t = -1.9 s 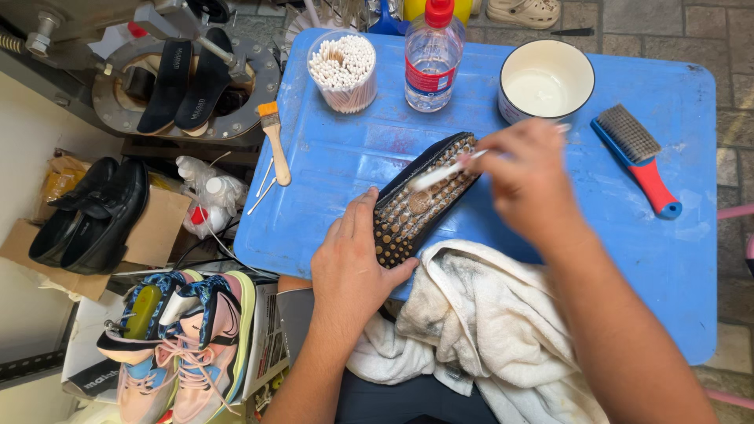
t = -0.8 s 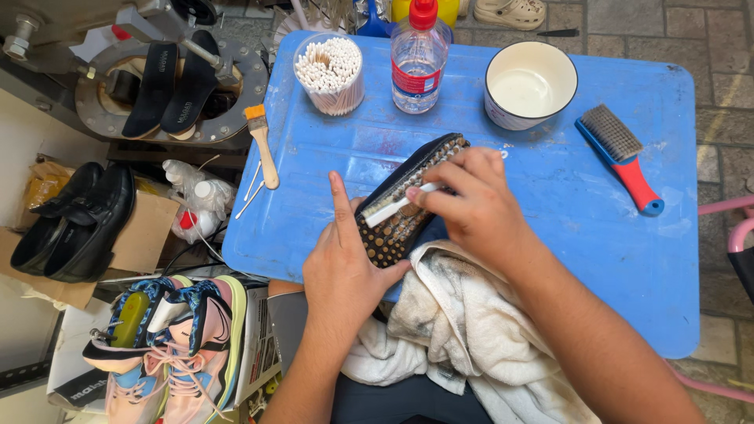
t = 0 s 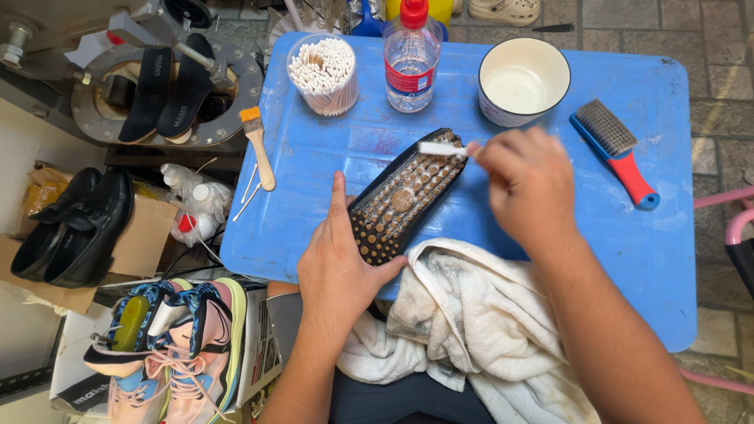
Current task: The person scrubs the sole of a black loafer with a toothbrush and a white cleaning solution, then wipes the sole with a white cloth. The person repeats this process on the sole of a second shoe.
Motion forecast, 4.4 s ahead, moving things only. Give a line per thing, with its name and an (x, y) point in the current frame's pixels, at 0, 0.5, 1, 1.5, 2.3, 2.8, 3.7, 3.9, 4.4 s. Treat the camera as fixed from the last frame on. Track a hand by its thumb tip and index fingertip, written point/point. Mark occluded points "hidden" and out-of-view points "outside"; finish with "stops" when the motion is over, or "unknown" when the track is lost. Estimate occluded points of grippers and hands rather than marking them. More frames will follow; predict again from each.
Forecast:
white toothbrush: (477, 152) (462, 165) (456, 161) (466, 156) (462, 155) (468, 166) (423, 167) (407, 223) (418, 201)
left hand: (405, 263)/(327, 171) (409, 255)/(334, 179) (406, 249)/(338, 187) (409, 251)/(344, 193) (408, 252)/(342, 194) (407, 251)/(347, 188) stops
right hand: (488, 163)/(476, 158) (467, 178)/(459, 172) (459, 169)/(452, 164) (468, 163)/(466, 162) (468, 164)/(468, 155) (484, 188)/(478, 173) (451, 193)/(446, 184) (430, 252)/(423, 236) (440, 224)/(433, 216)

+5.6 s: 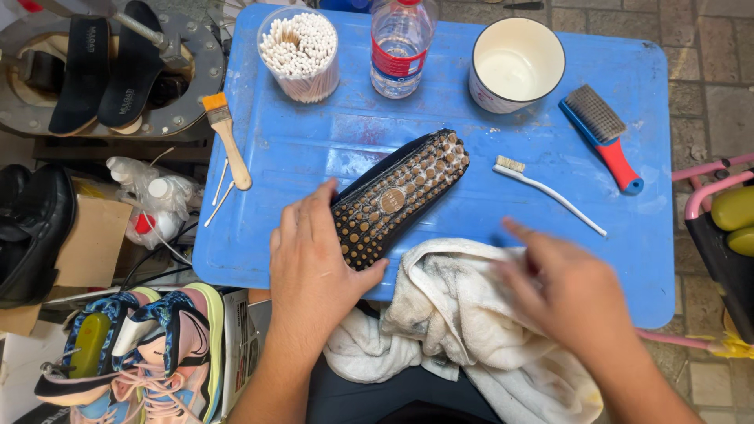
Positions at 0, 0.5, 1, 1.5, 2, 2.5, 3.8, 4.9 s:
black loafer with studded sole: (390, 200) (395, 205) (378, 209) (372, 204) (387, 203) (388, 201) (386, 199) (377, 195)
white cloth: (465, 324) (507, 306) (480, 273) (474, 280) (467, 279) (479, 295) (457, 307) (437, 316)
left hand: (382, 263)/(328, 178) (383, 263)/(335, 170) (387, 262)/(331, 164) (384, 256)/(326, 159) (388, 260)/(322, 157) (383, 255)/(320, 155) (391, 257)/(319, 162) (389, 252)/(314, 163)
right hand: (499, 264)/(506, 226) (567, 229)/(564, 217) (443, 181)/(426, 124) (391, 249)/(386, 226) (444, 210)/(446, 193) (478, 262)/(481, 202) (431, 240)/(447, 214) (364, 233)/(363, 218)

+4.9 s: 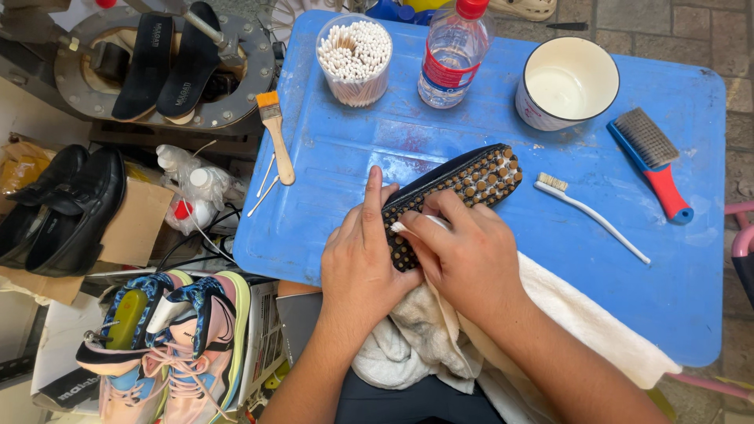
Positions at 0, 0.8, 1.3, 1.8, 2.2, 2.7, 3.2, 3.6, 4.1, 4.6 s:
black loafer with studded sole: (424, 203) (423, 201) (427, 200) (430, 202) (428, 204) (424, 204) (425, 205) (433, 204) (436, 219) (436, 219)
white cloth: (483, 324) (487, 329) (492, 332) (499, 334) (492, 338) (496, 327) (495, 332) (504, 304) (537, 321) (560, 321)
left hand: (429, 260)/(369, 167) (432, 265)/(368, 168) (425, 251)/(365, 165) (424, 249)/(365, 162) (428, 257)/(364, 164) (426, 260)/(378, 164) (428, 258)/(381, 166) (430, 262)/(395, 174) (527, 256)/(526, 183) (528, 252)/(536, 237)
right hand: (409, 238)/(409, 223) (410, 234)/(408, 226) (399, 226)/(401, 216) (407, 239)/(410, 225) (431, 236)/(432, 223) (430, 211)/(433, 188) (430, 215)/(434, 204) (521, 232)/(517, 184) (524, 263)/(545, 202) (616, 297)/(579, 280)

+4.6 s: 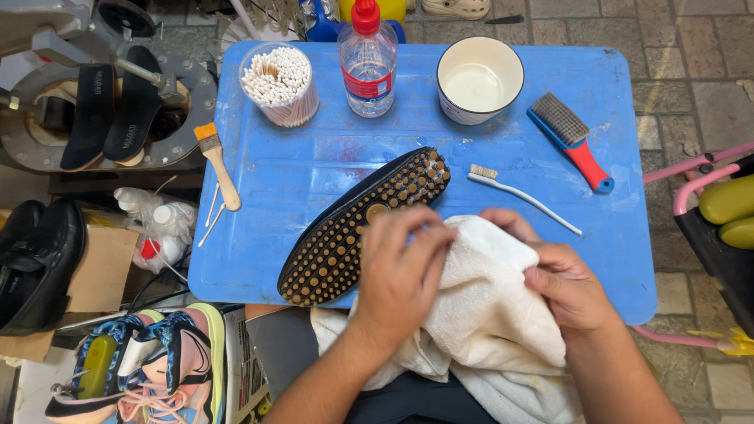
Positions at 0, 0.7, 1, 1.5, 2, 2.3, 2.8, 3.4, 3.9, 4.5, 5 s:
white cloth: (483, 306) (490, 288) (474, 301) (468, 301) (466, 319) (468, 303) (464, 308) (460, 321) (451, 326) (456, 327) (469, 306)
left hand: (445, 245)/(447, 231) (467, 245)/(465, 231) (419, 239)/(372, 170) (412, 245)/(393, 180) (410, 247)/(398, 174) (412, 248)/(394, 176) (410, 248)/(392, 176) (412, 249)/(392, 173) (400, 251)/(368, 165) (399, 251)/(369, 187) (396, 255)/(363, 181)
right hand: (533, 274)/(502, 264) (499, 208)/(509, 178) (465, 197)/(476, 172) (447, 179)/(456, 172) (452, 222)/(462, 216) (467, 182)/(471, 170) (455, 205)/(450, 187) (429, 221)/(417, 205) (402, 230)/(394, 213) (394, 230)/(398, 211) (470, 199)/(479, 188)

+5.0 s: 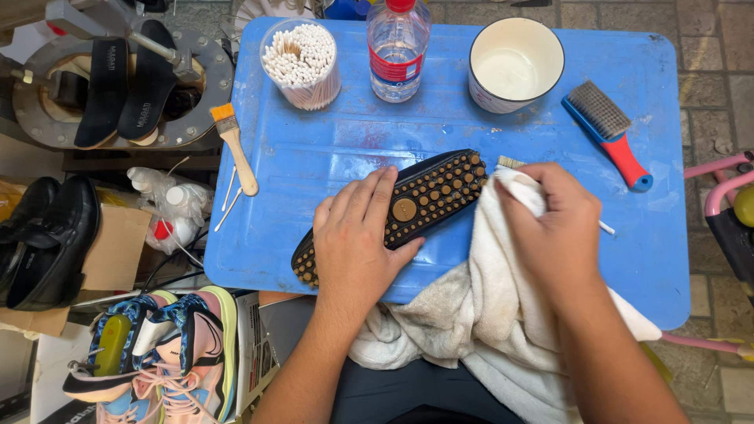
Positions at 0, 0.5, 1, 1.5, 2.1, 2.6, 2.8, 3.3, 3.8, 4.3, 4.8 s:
white cloth: (495, 300) (485, 326) (491, 321) (496, 302) (496, 308) (491, 320) (490, 315) (493, 323) (489, 316) (492, 304) (503, 328)
right hand: (502, 188)/(512, 177) (433, 228)/(433, 211) (462, 230)/(467, 214) (484, 191)/(489, 174) (467, 209)/(473, 191) (453, 209)/(458, 192) (461, 203)/(468, 188) (462, 227)/(469, 205) (441, 217)/(441, 200) (435, 182)/(437, 165) (460, 253)/(462, 237)

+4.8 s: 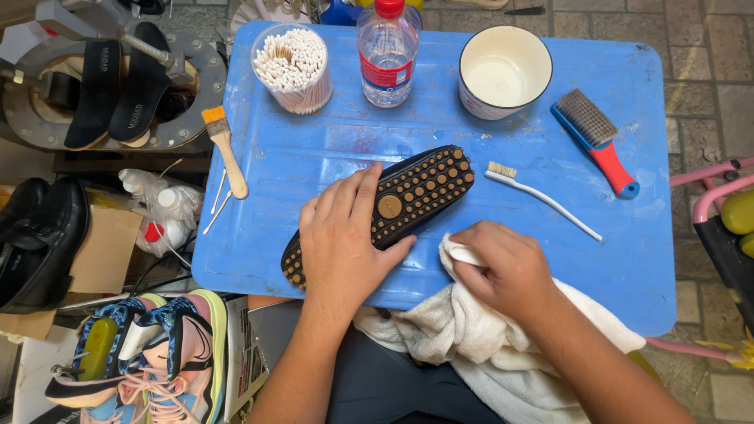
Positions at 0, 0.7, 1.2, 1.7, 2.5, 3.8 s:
black loafer with studded sole: (382, 212) (398, 206) (414, 207) (416, 194) (390, 203) (570, 88)
left hand: (411, 241)/(374, 161) (388, 269)/(332, 194) (404, 271)/(365, 178) (406, 246)/(370, 169) (269, 223)/(285, 235) (433, 243)/(413, 195)
right hand: (453, 254)/(455, 238) (452, 212)/(475, 133) (471, 218)/(482, 133) (478, 186)/(485, 131) (504, 191)/(486, 124) (710, 115)/(689, 96)

